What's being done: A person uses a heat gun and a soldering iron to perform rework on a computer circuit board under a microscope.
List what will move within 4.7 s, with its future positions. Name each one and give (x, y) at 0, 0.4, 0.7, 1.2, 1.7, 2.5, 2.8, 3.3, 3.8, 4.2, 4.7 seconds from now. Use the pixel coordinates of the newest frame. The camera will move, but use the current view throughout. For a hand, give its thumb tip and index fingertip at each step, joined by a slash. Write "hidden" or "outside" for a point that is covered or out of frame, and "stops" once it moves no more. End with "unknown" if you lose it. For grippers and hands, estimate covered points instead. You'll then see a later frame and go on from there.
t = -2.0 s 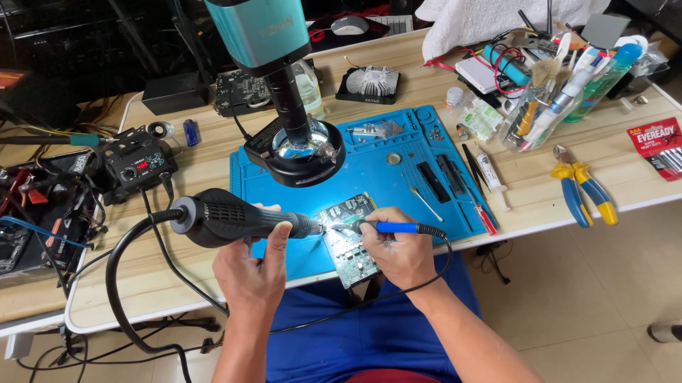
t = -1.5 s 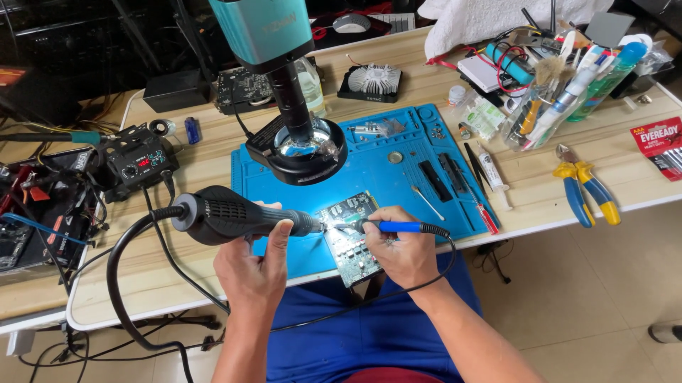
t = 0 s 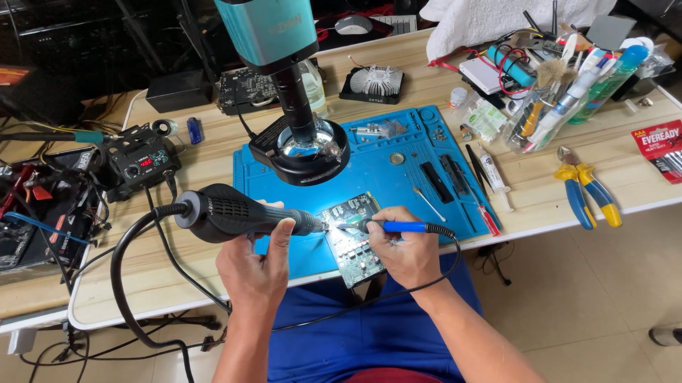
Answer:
black heat gun: (247, 216) (247, 216) (246, 216) (246, 215) (245, 215) (237, 219) stops

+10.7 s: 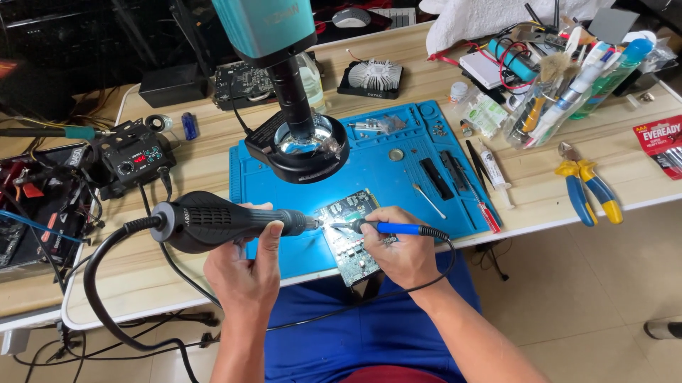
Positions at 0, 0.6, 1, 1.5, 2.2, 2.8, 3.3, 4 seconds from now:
black heat gun: (231, 221) (231, 221) (231, 221) (232, 221) (126, 294) (47, 252) (60, 246) (58, 227)
blue-handled soldering iron: (386, 227) (389, 226) (392, 226) (391, 225) (443, 214) (442, 217) (432, 228) (429, 226)
left hand: (275, 225)/(258, 211) (275, 226)/(258, 211) (274, 225)/(260, 212) (274, 225)/(260, 211) (163, 277)/(133, 261) (27, 261)/(28, 253) (43, 272)/(44, 248) (25, 277)/(40, 247)
right hand: (367, 227)/(368, 223) (370, 226)/(370, 223) (372, 225)/(372, 221) (372, 224)/(371, 220) (431, 210)/(436, 200) (427, 217)/(439, 200) (421, 230)/(427, 210) (425, 244)/(427, 216)

